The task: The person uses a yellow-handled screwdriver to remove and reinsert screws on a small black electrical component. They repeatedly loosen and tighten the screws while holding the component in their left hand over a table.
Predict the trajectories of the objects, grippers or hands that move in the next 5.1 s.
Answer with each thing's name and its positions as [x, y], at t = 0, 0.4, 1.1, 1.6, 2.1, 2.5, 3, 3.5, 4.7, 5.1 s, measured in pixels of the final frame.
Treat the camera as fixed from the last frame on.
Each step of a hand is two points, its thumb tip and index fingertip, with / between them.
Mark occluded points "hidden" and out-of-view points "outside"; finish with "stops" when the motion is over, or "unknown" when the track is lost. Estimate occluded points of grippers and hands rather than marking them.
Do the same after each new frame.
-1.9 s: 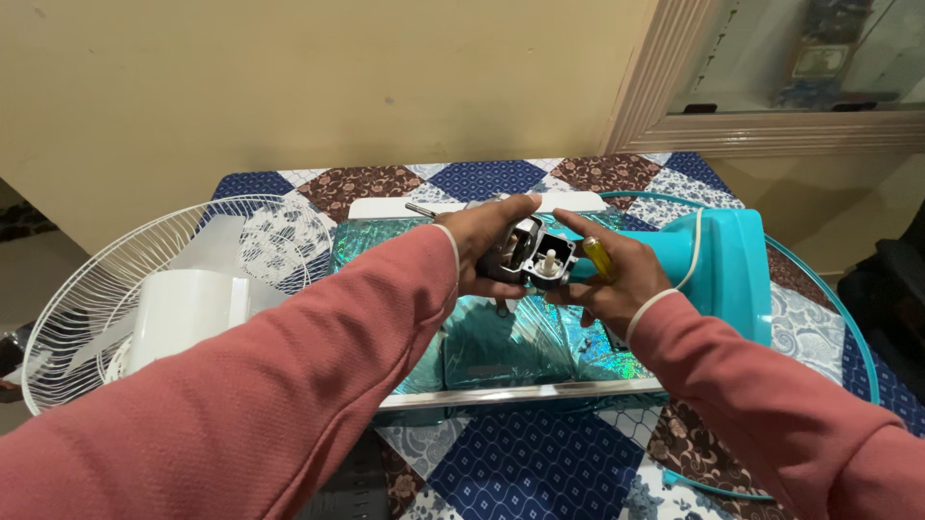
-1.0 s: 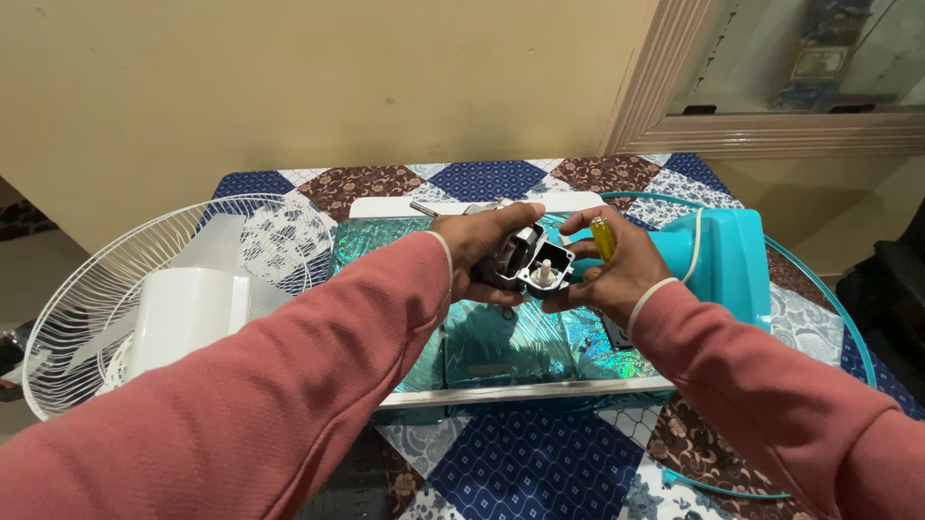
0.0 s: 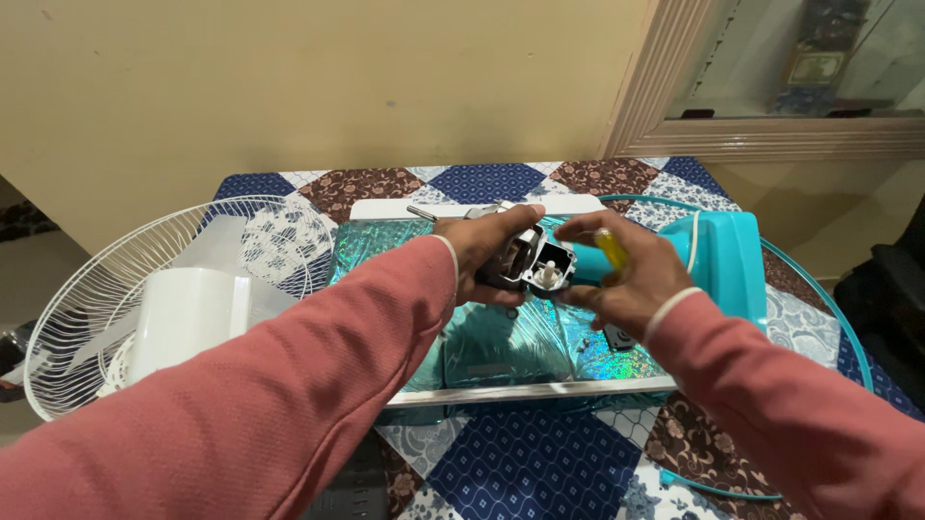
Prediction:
metal fan motor with black gearbox: [517, 256] [519, 250] [516, 282] [515, 277] [517, 274] [512, 264] [497, 256] [490, 259] [472, 267] [467, 266]
yellow-handled screwdriver: [613, 251] [623, 279] [613, 308] [599, 304] [678, 292] [712, 278] [681, 293] [607, 304] [577, 269] [555, 255]
white plastic gear shaft: [548, 274] [549, 283] [548, 325] [552, 317] [598, 285] [622, 293] [605, 277] [549, 341] [531, 348] [531, 348]
left hand: [543, 209]/[524, 239] [550, 214]/[513, 241] [554, 269]/[506, 273] [549, 260]/[513, 277] [539, 242]/[509, 269] [523, 224]/[500, 253] [494, 210]/[497, 226] [485, 208]/[494, 239] [465, 221]/[483, 258] [453, 221]/[473, 254]
right hand: [565, 294]/[563, 240] [553, 294]/[571, 270] [554, 319]/[563, 343] [554, 312]/[575, 340] [614, 286]/[622, 303] [647, 270]/[648, 281] [623, 274]/[629, 292] [551, 321]/[560, 330] [518, 304]/[524, 243] [503, 293]/[504, 247]

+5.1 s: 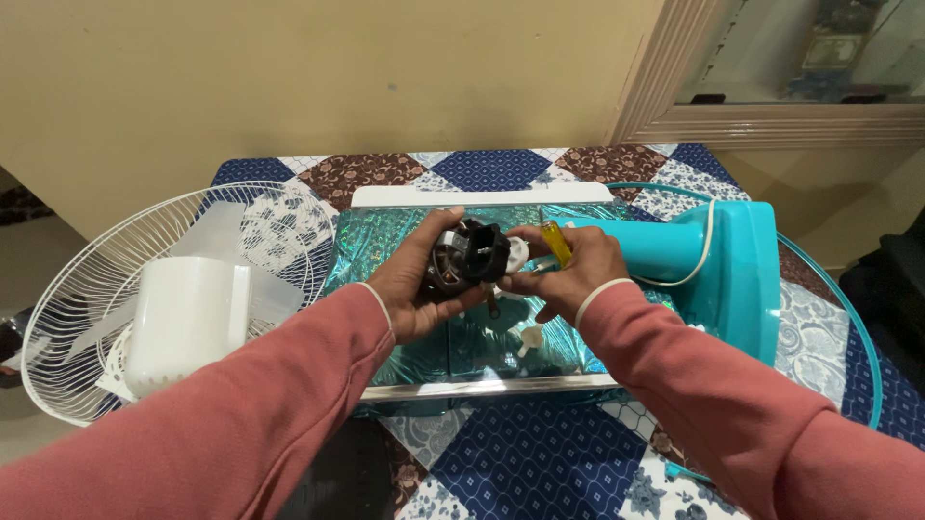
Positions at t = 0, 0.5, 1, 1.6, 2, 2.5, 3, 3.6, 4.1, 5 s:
metal fan motor with black gearbox: [468, 254] [463, 249] [466, 252] [476, 264] [497, 263] [520, 259] [533, 256] [536, 256] [525, 248] [516, 248]
yellow-handled screwdriver: [558, 244] [593, 238] [587, 240] [587, 269] [589, 265] [601, 261] [648, 254] [627, 254] [610, 301] [585, 315]
left hand: [455, 209]/[475, 243] [448, 202]/[466, 239] [453, 206]/[473, 246] [472, 219]/[486, 248] [502, 221]/[500, 235] [540, 213]/[491, 241] [553, 214]/[526, 245] [565, 218]/[477, 234] [543, 198]/[496, 232] [524, 196]/[504, 237]
right hand: [505, 282]/[506, 235] [565, 266]/[547, 248] [548, 262]/[542, 248] [536, 301]/[532, 252] [544, 303]/[540, 250] [565, 304]/[562, 255] [594, 271]/[596, 246] [576, 270]/[581, 265] [567, 329]/[567, 318] [558, 333]/[560, 322]

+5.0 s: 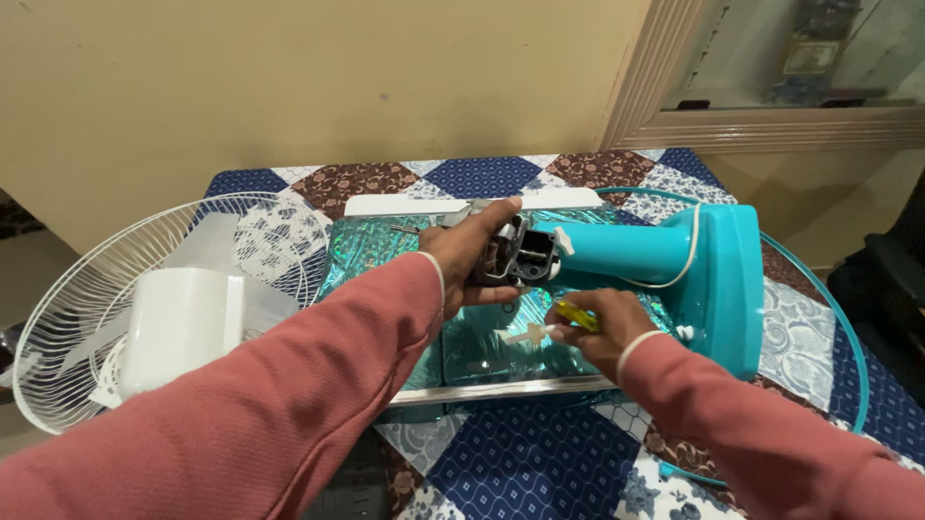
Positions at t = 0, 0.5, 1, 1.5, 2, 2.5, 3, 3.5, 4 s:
metal fan motor with black gearbox: [509, 251] [516, 252] [525, 253] [531, 253] [533, 253] [531, 251] [529, 249] [528, 247] [532, 257]
yellow-handled screwdriver: [578, 316] [688, 253] [676, 244] [644, 248] [638, 244] [613, 256] [593, 253] [593, 257] [628, 277]
white plastic gear shaft: [533, 334] [588, 265] [588, 260] [582, 270] [580, 269] [568, 278] [566, 272] [562, 271] [546, 290]
left hand: [515, 200]/[496, 241] [531, 204]/[503, 243] [544, 207]/[526, 235] [553, 208]/[520, 239] [557, 208]/[523, 241] [554, 208]/[514, 238] [550, 203]/[521, 237] [543, 201]/[504, 232] [547, 212]/[508, 240]
right hand: [552, 335]/[554, 324] [613, 267]/[609, 258] [603, 255]/[600, 244] [594, 267]/[592, 253] [594, 260]/[594, 241] [569, 281]/[569, 260] [572, 273]/[581, 255] [564, 267]/[577, 258] [577, 270]/[585, 258]

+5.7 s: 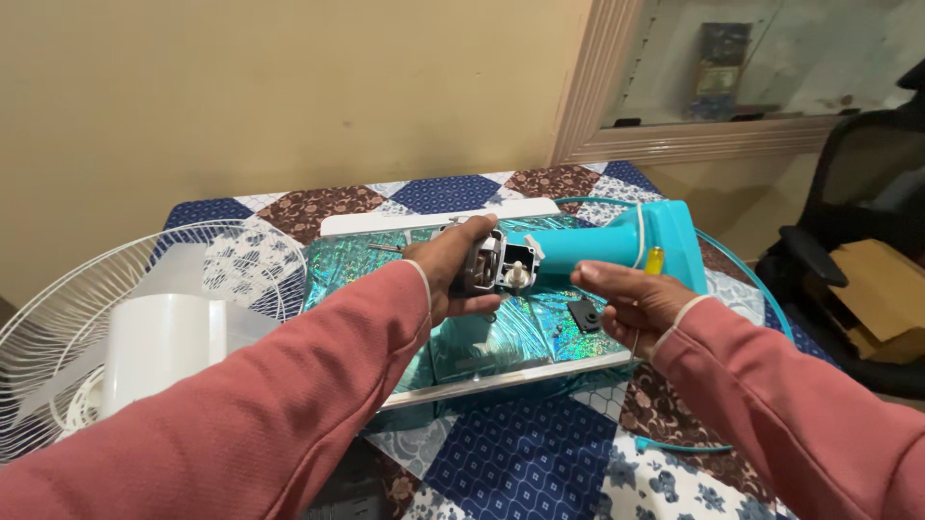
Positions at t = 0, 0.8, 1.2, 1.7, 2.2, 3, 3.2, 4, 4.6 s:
yellow-handled screwdriver: [653, 267] [639, 360] [649, 358] [654, 365] [656, 317] [616, 274] [602, 291] [600, 297] [593, 300]
black gearbox cover plate: [585, 315] [585, 315] [585, 315] [585, 315] [585, 315] [585, 315] [579, 308] [579, 308] [560, 308]
left hand: [492, 218]/[488, 239] [489, 213]/[484, 242] [493, 215]/[482, 245] [498, 218]/[489, 249] [502, 218]/[485, 248] [501, 215]/[470, 250] [500, 215]/[468, 253] [494, 213]/[474, 253] [496, 213]/[463, 252]
right hand: [609, 301]/[579, 267] [601, 362]/[641, 325] [638, 363]/[639, 347] [603, 367]/[606, 374] [617, 317]/[625, 320] [581, 295]/[582, 291] [580, 311]/[582, 302] [579, 328]/[594, 299] [585, 325]/[556, 288]

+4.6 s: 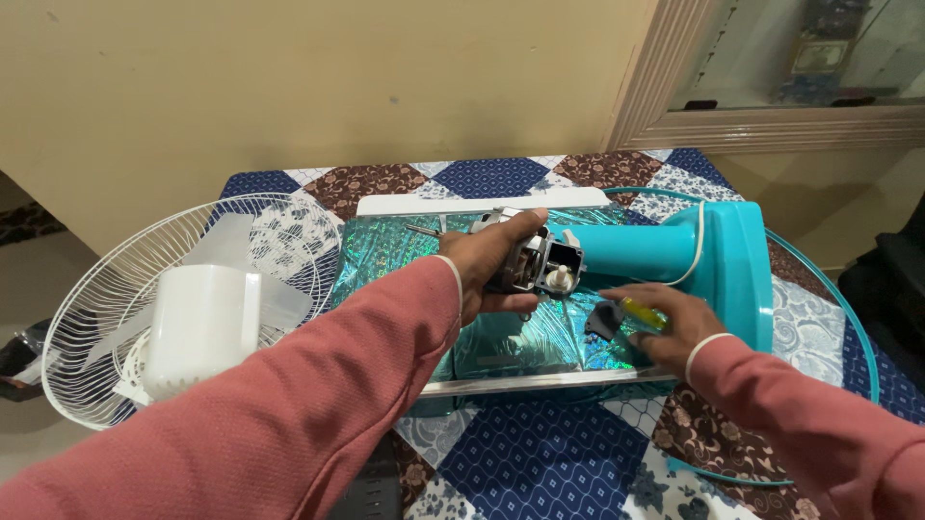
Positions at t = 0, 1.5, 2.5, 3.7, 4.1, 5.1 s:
yellow-handled screwdriver: [643, 313] [640, 240] [637, 257] [629, 263] [625, 266] [646, 259]
white plastic gear shaft: [559, 277] hidden hidden [577, 262] [574, 262] [567, 267]
black gearbox cover plate: [604, 319] [582, 255] [584, 258] [572, 255] stops
left hand: [542, 213]/[504, 250] [553, 214]/[544, 244] [546, 210]/[546, 242] [543, 207]/[541, 239] [542, 209]/[542, 236] [557, 256]/[540, 260]
right hand: [631, 340]/[602, 296] [566, 264]/[603, 246] [565, 269]/[606, 241] [558, 267]/[589, 262] [556, 278]/[587, 267] [581, 270]/[583, 259]

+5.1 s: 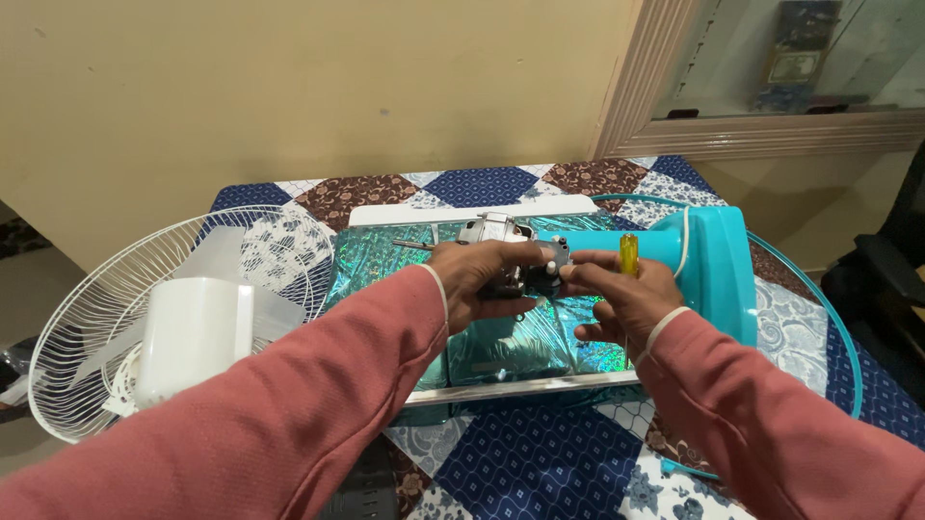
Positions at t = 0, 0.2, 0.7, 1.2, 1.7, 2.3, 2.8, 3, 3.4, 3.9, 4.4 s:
metal fan motor with black gearbox: [509, 254] [507, 252] [509, 252] [504, 250] [505, 251] [509, 250] [514, 253] [521, 253] [529, 256] [520, 259] [516, 260]
yellow-handled screwdriver: [629, 256] [621, 255] [600, 320] [587, 328] stops
white plastic gear shaft: [554, 267] [549, 264] [546, 259] [544, 259] [545, 259] [549, 265] [558, 270] [564, 273] [569, 281] [559, 287] [550, 294]
black gearbox cover plate: [554, 257] [550, 255] [548, 255] [548, 255] [549, 256] [553, 260] [561, 264] [566, 267] [568, 276] [558, 282] [550, 289]
small metal screw: hidden hidden hidden hidden [579, 344] [594, 273] [576, 248] [579, 251] [581, 264] [576, 270] [572, 278]
left hand: [544, 256]/[528, 261] [546, 254]/[525, 263] [541, 254]/[512, 260] [539, 252]/[512, 257] [539, 253]/[511, 259] [545, 257]/[522, 258] [555, 261]/[525, 261] [561, 264]/[532, 264] [568, 268]/[542, 268] [561, 278]/[541, 274] [550, 283]/[529, 276]
right hand: [568, 270]/[569, 259] [577, 273]/[574, 267] [607, 327]/[611, 309] [596, 335]/[590, 316] [583, 346]/[582, 340] [596, 279]/[602, 278] [584, 252]/[589, 250] [586, 252]/[595, 250] [588, 256]/[598, 261] [584, 263]/[591, 264] [578, 272]/[583, 274]

